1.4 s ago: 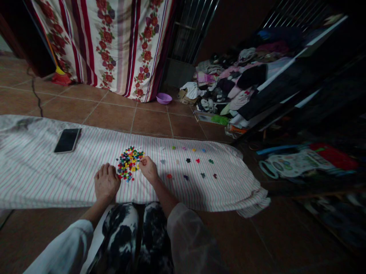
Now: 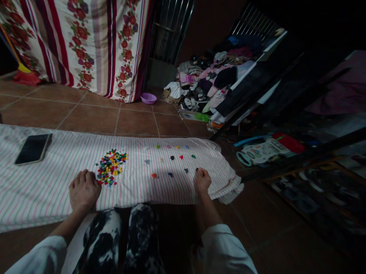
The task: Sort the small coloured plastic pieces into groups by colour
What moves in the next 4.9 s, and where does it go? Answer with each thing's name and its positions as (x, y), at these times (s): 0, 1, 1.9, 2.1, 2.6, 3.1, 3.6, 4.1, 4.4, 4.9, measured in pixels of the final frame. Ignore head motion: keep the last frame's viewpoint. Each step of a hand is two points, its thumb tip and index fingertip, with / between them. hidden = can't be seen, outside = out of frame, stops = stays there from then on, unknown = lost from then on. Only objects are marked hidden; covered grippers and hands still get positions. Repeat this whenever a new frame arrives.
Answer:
right hand: (200, 170)/(198, 169) (200, 171)/(197, 169) (200, 172)/(199, 169) (200, 169)/(198, 166) (153, 162)/(149, 160) (116, 171)/(112, 171) (115, 171)/(113, 170) (115, 171)/(113, 170) (115, 168)/(112, 169) (118, 171)/(116, 169)

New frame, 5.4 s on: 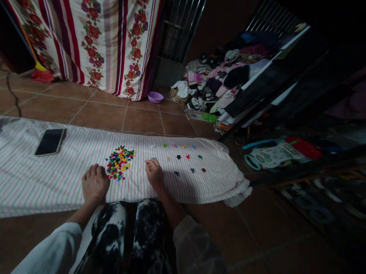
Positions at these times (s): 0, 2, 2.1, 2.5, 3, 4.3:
dark red plastic piece: (147, 163) (205, 171) (205, 171) hidden hidden hidden
right hand: (148, 165)/(144, 162) (206, 171)/(203, 168) (206, 171)/(203, 168) (203, 171)/(202, 167) (203, 170)/(201, 168) (199, 163)/(198, 159)

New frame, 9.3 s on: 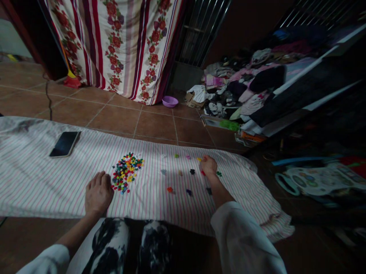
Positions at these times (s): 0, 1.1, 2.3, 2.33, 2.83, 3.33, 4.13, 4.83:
yellow plastic piece: hidden hidden (172, 165) (174, 164) (202, 162) (202, 160) (199, 159) hidden
right hand: (204, 160)/(201, 156) (136, 176)/(133, 174) (172, 168)/(169, 164) (175, 167)/(171, 163) (204, 164)/(200, 160) (203, 160)/(199, 158) (198, 160)/(196, 158) (198, 159)/(197, 156)

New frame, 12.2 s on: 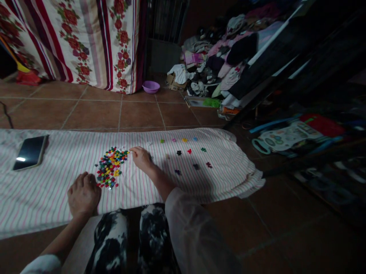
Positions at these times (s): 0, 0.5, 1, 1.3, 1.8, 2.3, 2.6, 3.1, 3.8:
yellow plastic piece: hidden hidden hidden (128, 153) (131, 153) (136, 148) (153, 141) (183, 141) (186, 141)
right hand: (134, 152)/(129, 150) (129, 154)/(128, 152) (129, 154)/(128, 153) (129, 153)/(129, 153) (130, 153)/(130, 153) (135, 150)/(134, 148) (151, 143)/(150, 141) (182, 141)/(180, 140) (185, 143)/(186, 142)

